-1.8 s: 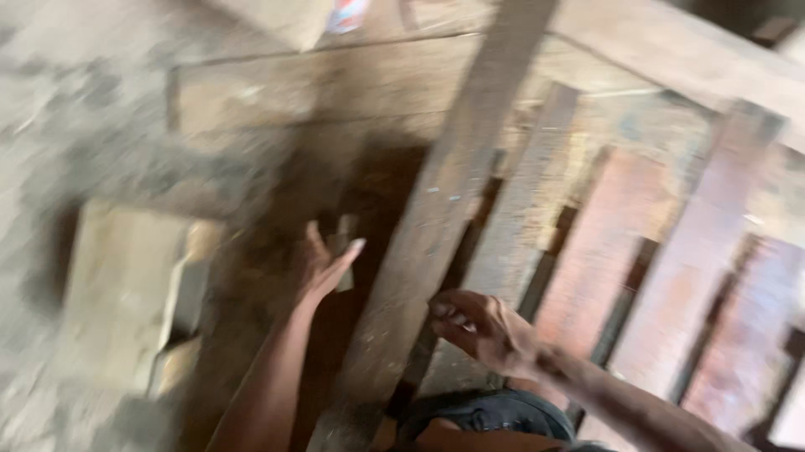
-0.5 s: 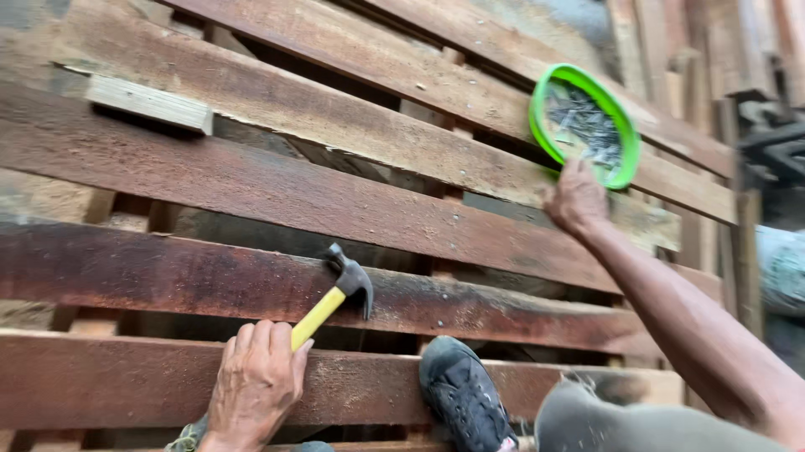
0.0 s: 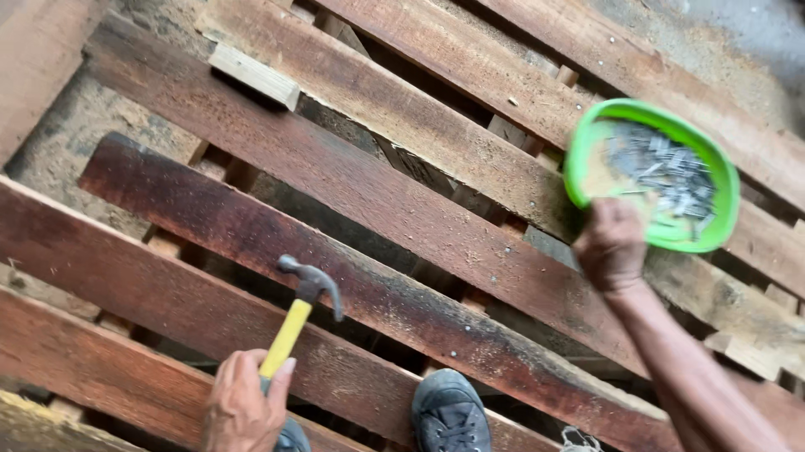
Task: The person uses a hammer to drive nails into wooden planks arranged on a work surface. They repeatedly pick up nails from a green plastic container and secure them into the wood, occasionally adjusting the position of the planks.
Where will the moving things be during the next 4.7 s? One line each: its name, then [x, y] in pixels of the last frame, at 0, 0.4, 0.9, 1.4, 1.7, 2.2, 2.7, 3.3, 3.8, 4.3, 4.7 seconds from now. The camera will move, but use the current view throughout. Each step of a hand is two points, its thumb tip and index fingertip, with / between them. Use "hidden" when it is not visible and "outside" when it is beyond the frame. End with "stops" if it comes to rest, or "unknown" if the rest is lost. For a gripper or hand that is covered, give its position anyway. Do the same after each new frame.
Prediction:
claw hammer with yellow handle: [294, 324] [219, 398] [157, 437] [125, 441] outside outside outside outside outside outside outside
green plastic container of nails: [652, 176] [399, 238] [209, 290] [205, 298] stops
steel nail: hidden hidden hidden hidden hidden hidden [101, 317] outside outside outside hidden
left hand: [287, 365]/[267, 365] [221, 440]/[201, 442] outside outside outside outside outside outside outside outside outside
right hand: [602, 225]/[595, 216] [377, 326]/[371, 303] [240, 378]/[211, 367] [195, 343]/[202, 341] [194, 316]/[200, 300] [165, 305]/[169, 300] [137, 309]/[139, 308] outside outside outside outside

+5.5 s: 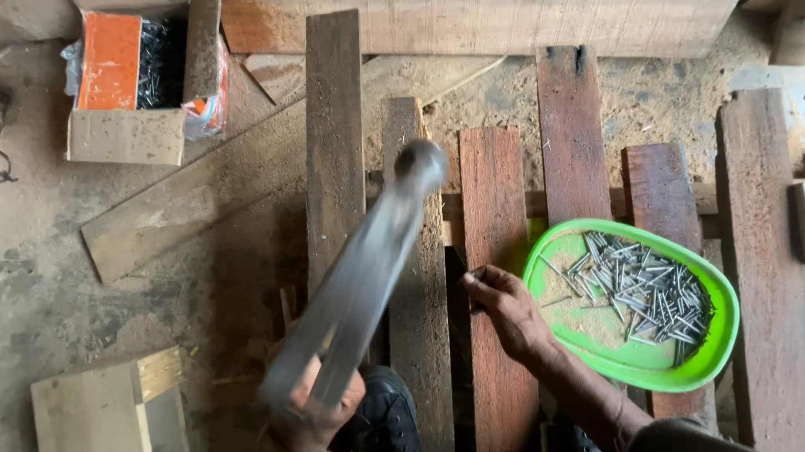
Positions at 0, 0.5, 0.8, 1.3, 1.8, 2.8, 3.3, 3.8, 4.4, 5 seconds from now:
claw hammer with yellow handle: [352, 301] [336, 304] [352, 291] [366, 264] [392, 281] [382, 275] [392, 258] [404, 267] [441, 263] [457, 262]
steel nail: [475, 272] [481, 263] [477, 270] [446, 221] [443, 230] hidden hidden hidden hidden hidden
steel nail: hidden hidden hidden hidden hidden hidden hidden [509, 240] [492, 225] hidden
left hand: [337, 333]/[321, 329] [342, 338]/[345, 330] [352, 326]/[338, 326] [355, 321]/[342, 334] [380, 327]/[363, 331] [373, 317]/[357, 317] [378, 309]/[361, 317] [387, 311]/[366, 311] [423, 313]/[404, 322] [431, 315]/[410, 324]
right hand: [465, 282]/[467, 296] [481, 267]/[481, 274] [479, 257]/[480, 269] [437, 231]/[439, 228] [435, 233]/[430, 230] [464, 278]/[466, 282] [522, 251]/[523, 264] [507, 237]/[506, 229] [483, 230]/[485, 223] [558, 266]/[549, 244]

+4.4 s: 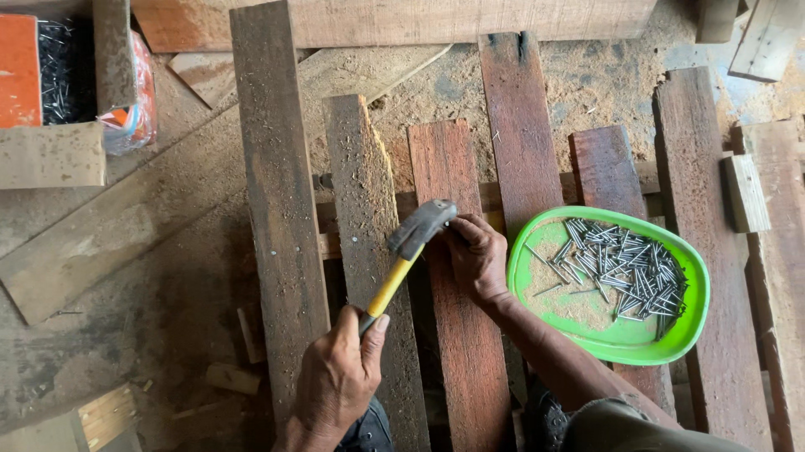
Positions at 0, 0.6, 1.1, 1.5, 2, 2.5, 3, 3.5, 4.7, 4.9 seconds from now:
claw hammer with yellow handle: [398, 270] [413, 268] [429, 284] [402, 270] [410, 265] [412, 259] [393, 273] [444, 265] [442, 238] [448, 262]
steel nail: hidden hidden hidden hidden hidden [496, 250] [485, 233] hidden hidden hidden
left hand: [383, 326]/[364, 336] [390, 328]/[370, 339] [397, 332]/[385, 326] [390, 325]/[378, 311] [388, 322]/[378, 307] [392, 315]/[370, 324] [377, 326]/[358, 341] [415, 314]/[393, 318] [418, 297]/[399, 299] [419, 310]/[405, 311]
right hand: [439, 230]/[440, 223] [515, 260]/[504, 239] [550, 260]/[559, 258] [554, 257]/[560, 256] [566, 253]/[558, 247] [488, 257]/[486, 264] [478, 234]/[479, 235] [474, 246]/[477, 251] [575, 279]/[571, 273] [598, 271]/[584, 255]

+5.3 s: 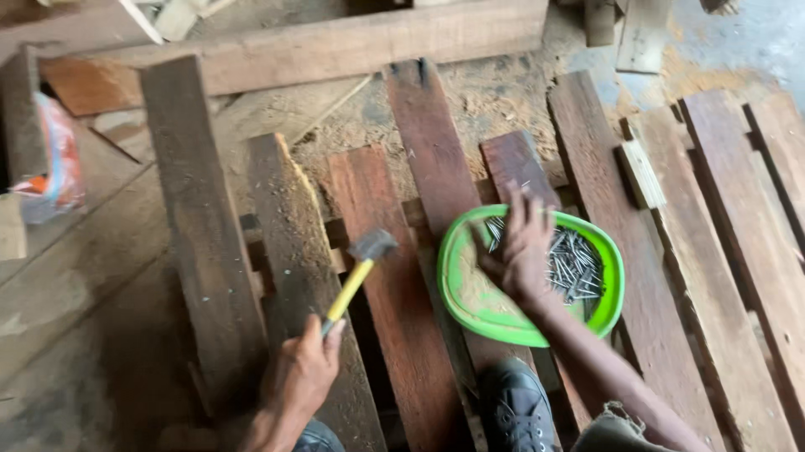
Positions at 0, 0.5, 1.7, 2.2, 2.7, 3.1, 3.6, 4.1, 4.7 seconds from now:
claw hammer with yellow handle: [356, 279] [383, 314] [362, 282] [375, 275] [425, 255] [432, 245] [453, 267] [404, 285] [423, 241]
green plastic container of nails: [531, 275] [541, 287] [604, 288] stops
steel nail: hidden hidden [468, 245] [456, 227] stops
left hand: [342, 331]/[324, 340] [353, 346]/[339, 342] [356, 329]/[338, 348] [365, 330]/[350, 343] [403, 313]/[380, 321] [400, 307]/[380, 308] [418, 319]/[397, 309] [407, 312]/[389, 309] [402, 299]/[385, 311]
right hand: [467, 236]/[505, 188] [569, 231]/[573, 228] [465, 253]/[460, 242] [456, 231]/[450, 224] [456, 242]/[450, 229] [561, 276]/[565, 263] [576, 271]/[576, 267] [594, 255]/[593, 253] [488, 258]/[481, 258]

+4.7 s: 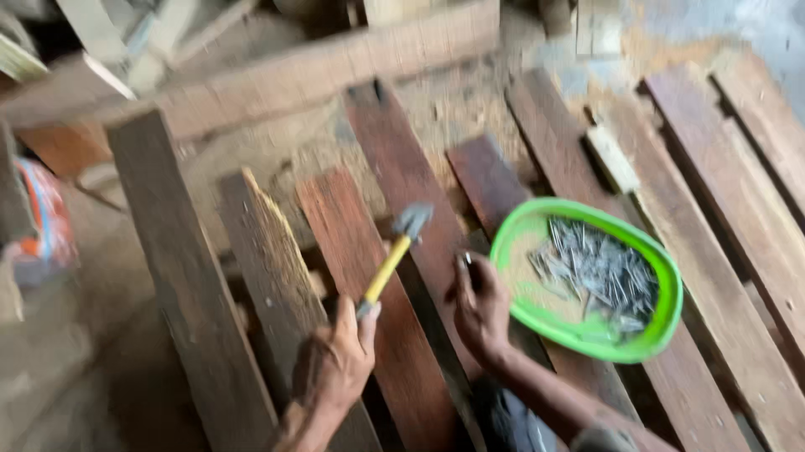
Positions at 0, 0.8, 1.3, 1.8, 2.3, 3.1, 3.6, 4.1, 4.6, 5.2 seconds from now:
claw hammer with yellow handle: [394, 257] [392, 264] [424, 249] [457, 264] [427, 286] [415, 260] [418, 267] [412, 271] [400, 277] [397, 276]
green plastic container of nails: [585, 279] [585, 279] [585, 279] [585, 279] [585, 279] [585, 279] [585, 279] [586, 283] [624, 295] [650, 295]
steel nail: [467, 259] [458, 226] [459, 228] [461, 230] hidden hidden hidden hidden hidden hidden
left hand: [378, 318]/[364, 332] [382, 321]/[364, 339] [403, 305]/[382, 319] [418, 312]/[394, 306] [418, 328]/[403, 318] [407, 312]/[393, 306] [399, 311]/[383, 322] [398, 316]/[376, 327] [391, 319]/[368, 330] [390, 319]/[366, 331]
right hand: [463, 265]/[457, 266] [459, 234]/[456, 225] [453, 239]/[452, 236] [448, 320]/[454, 312] [445, 312]/[449, 307] [532, 287]/[529, 280] [534, 273]/[544, 275] [619, 246]/[615, 235] [659, 246]/[662, 242] [622, 254]/[622, 252]

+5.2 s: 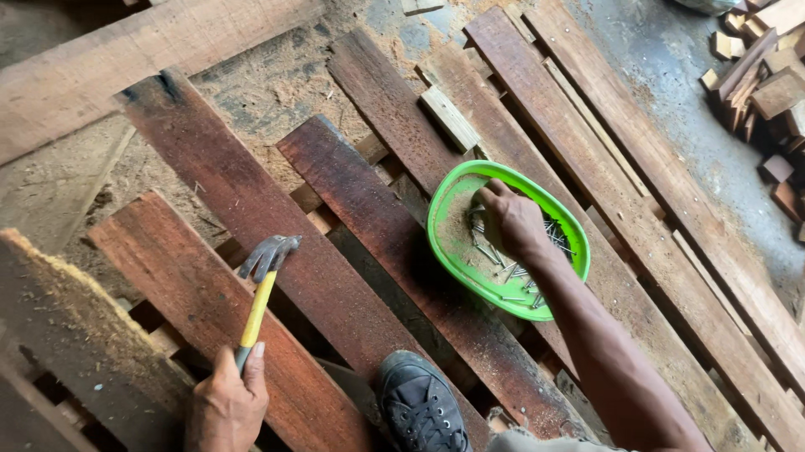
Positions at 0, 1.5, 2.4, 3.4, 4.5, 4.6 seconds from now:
claw hammer with yellow handle: [260, 299] [264, 296] [330, 224] [363, 225] [309, 240] [301, 226]
steel nail: hidden [338, 197] hidden [323, 207] [323, 207] hidden
steel nail: hidden hidden hidden hidden [392, 200] [387, 177]
left hand: [263, 349]/[240, 370] [264, 350]/[245, 369] [312, 296]/[291, 304] [311, 292]/[293, 285] [295, 291]/[277, 297] [292, 294]/[282, 309]
right hand: [476, 209]/[476, 207] [360, 199]/[365, 202] [373, 219]/[365, 211] [394, 266]/[392, 280] [388, 192]/[383, 191] [381, 185]/[379, 180]

